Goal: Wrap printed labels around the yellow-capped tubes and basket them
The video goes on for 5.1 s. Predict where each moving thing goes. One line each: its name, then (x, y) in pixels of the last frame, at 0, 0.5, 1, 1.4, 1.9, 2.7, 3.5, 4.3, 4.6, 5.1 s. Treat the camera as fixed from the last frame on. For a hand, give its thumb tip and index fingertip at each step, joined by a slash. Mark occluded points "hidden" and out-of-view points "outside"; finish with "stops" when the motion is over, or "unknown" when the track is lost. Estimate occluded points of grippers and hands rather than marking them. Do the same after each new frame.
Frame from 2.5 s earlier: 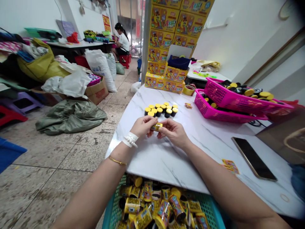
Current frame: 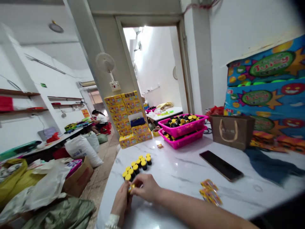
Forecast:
yellow-capped tube with printed label: (131, 188) outside hidden hidden hidden hidden hidden hidden hidden hidden
yellow printed label sleeve: hidden hidden (207, 188) (152, 176) (146, 182) (147, 172) (142, 178) stops
black tube with yellow cap: (149, 161) (149, 161) (149, 161) (149, 161) (149, 161) (149, 161) (149, 161) (154, 164) (144, 170) (143, 175)
right hand: (132, 190)/(132, 186) outside (211, 193)/(211, 194) (156, 174)/(155, 176) (146, 176)/(146, 179) (147, 168)/(150, 175) (143, 180)/(145, 181) (155, 166)/(153, 161) (145, 170)/(146, 166) (143, 175)/(146, 171)

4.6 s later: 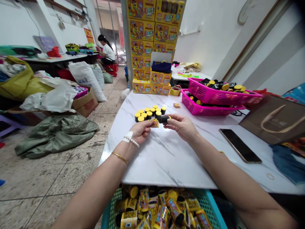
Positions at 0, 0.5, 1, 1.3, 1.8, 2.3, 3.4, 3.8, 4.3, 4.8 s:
yellow printed label sleeve: (155, 123) (153, 124) (154, 125) (154, 125) (156, 127) (157, 124) (157, 121) (160, 127) (159, 126) (159, 123)
black tube with yellow cap: (163, 119) (160, 123) (162, 126) (162, 126) (163, 127) (165, 124) (162, 123) (162, 127) (160, 126) (161, 123)
left hand: (152, 121)/(153, 121) (152, 120)/(153, 121) (152, 120)/(152, 122) (152, 120)/(152, 122) (157, 122)/(156, 126) (154, 122)/(155, 122) (156, 117)/(152, 116) (164, 127)/(163, 125) (161, 122)/(159, 123) (160, 124)/(157, 122)
right hand: (167, 119)/(165, 116) (162, 123)/(163, 120) (161, 128)/(164, 124) (162, 129)/(165, 124) (163, 123)/(167, 124) (169, 116)/(167, 122) (161, 129)/(165, 123) (160, 132)/(159, 122) (162, 129)/(162, 124) (161, 127)/(162, 124)

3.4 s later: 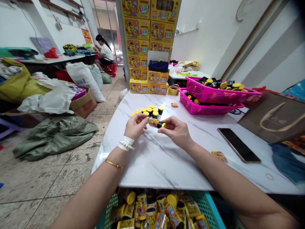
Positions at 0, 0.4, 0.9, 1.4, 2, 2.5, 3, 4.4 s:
yellow printed label sleeve: (153, 122) (156, 128) (154, 127) (155, 124) (156, 129) (157, 129) (155, 130) (154, 135)
black tube with yellow cap: (158, 124) (158, 128) (156, 127) (157, 124) (157, 129) (159, 130) (156, 131) (156, 135)
left hand: (152, 118)/(148, 117) (159, 128)/(159, 126) (156, 123)/(155, 125) (156, 125)/(153, 122) (157, 123)/(154, 131) (156, 121)/(156, 130) (157, 123)/(157, 131) (160, 124)/(160, 131)
right hand: (157, 131)/(161, 124) (156, 133)/(155, 123) (158, 131)/(158, 125) (157, 128)/(159, 124) (159, 126)/(157, 127) (161, 130)/(161, 129) (159, 133)/(161, 131) (158, 135)/(160, 134)

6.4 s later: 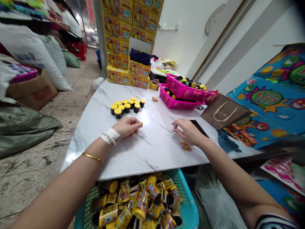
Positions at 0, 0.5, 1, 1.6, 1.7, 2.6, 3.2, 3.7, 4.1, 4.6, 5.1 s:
yellow printed label sleeve: (184, 145) (178, 137) (135, 120) (141, 116) (141, 115) (139, 117) (133, 117) (133, 117) (132, 115) (133, 117) (133, 118)
black tube with yellow cap: (142, 103) (142, 103) (142, 103) (142, 103) (142, 103) (142, 103) (142, 103) (146, 107) (141, 112) (139, 115) (142, 116)
left hand: (144, 125)/(141, 128) (146, 125)/(142, 128) (140, 117)/(132, 122) (136, 112)/(136, 118) (136, 111)/(135, 118) (134, 112)/(134, 115) (137, 115)/(133, 120) (131, 114)/(130, 115) stops
right hand: (176, 131)/(175, 130) (180, 136)/(182, 138) (133, 118)/(136, 120) (144, 110)/(144, 118) (144, 110)/(144, 118) (143, 112)/(143, 120) (140, 109)/(141, 112) (146, 108)/(144, 105) (143, 114)/(142, 110) (139, 118)/(140, 113) (142, 118)/(143, 115)

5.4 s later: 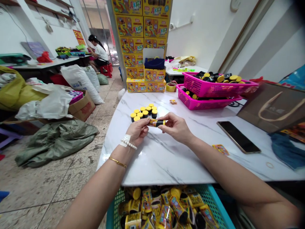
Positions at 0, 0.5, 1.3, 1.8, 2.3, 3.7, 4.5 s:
yellow printed label sleeve: (153, 123) (158, 123) (155, 124) (158, 126) (156, 129) (157, 129) (158, 132)
black tube with yellow cap: (160, 123) (161, 123) (157, 124) (160, 126) (158, 129) (158, 131) (159, 133)
left hand: (152, 119)/(151, 122) (156, 120)/(151, 120) (160, 124)/(156, 125) (158, 121)/(158, 123) (158, 121)/(155, 131) (158, 121)/(158, 130) (158, 121)/(159, 132)
right hand: (159, 127)/(160, 121) (161, 129)/(162, 119) (159, 129)/(160, 122) (159, 130)/(161, 123) (161, 132)/(158, 125) (161, 133)/(159, 127) (161, 135)/(160, 128)

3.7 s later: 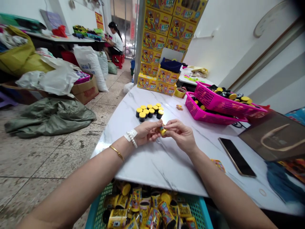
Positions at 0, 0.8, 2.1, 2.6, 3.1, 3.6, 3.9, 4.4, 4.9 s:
yellow printed label sleeve: (162, 130) (163, 132) (161, 135) (188, 185) hidden hidden hidden hidden hidden
black tube with yellow cap: (163, 131) (164, 133) (162, 136) (189, 186) hidden hidden hidden hidden hidden
yellow printed label sleeve: (218, 165) (218, 165) (218, 165) (218, 165) (216, 164) (184, 131) (159, 122) stops
left hand: (165, 121)/(163, 131) (165, 122)/(163, 133) (166, 123)/(163, 134) (167, 130)/(162, 134) (168, 133)/(162, 135) (170, 129)/(164, 129) (164, 122)/(155, 127) (156, 111)/(152, 123) (163, 120)/(157, 126)
right hand: (166, 134)/(165, 128) (166, 136)/(166, 129) (161, 139)/(159, 136) (190, 202)/(188, 196) (219, 161)/(216, 158) (187, 131)/(190, 131) (158, 121)/(159, 119) (165, 118)/(165, 128) (164, 120)/(163, 128)

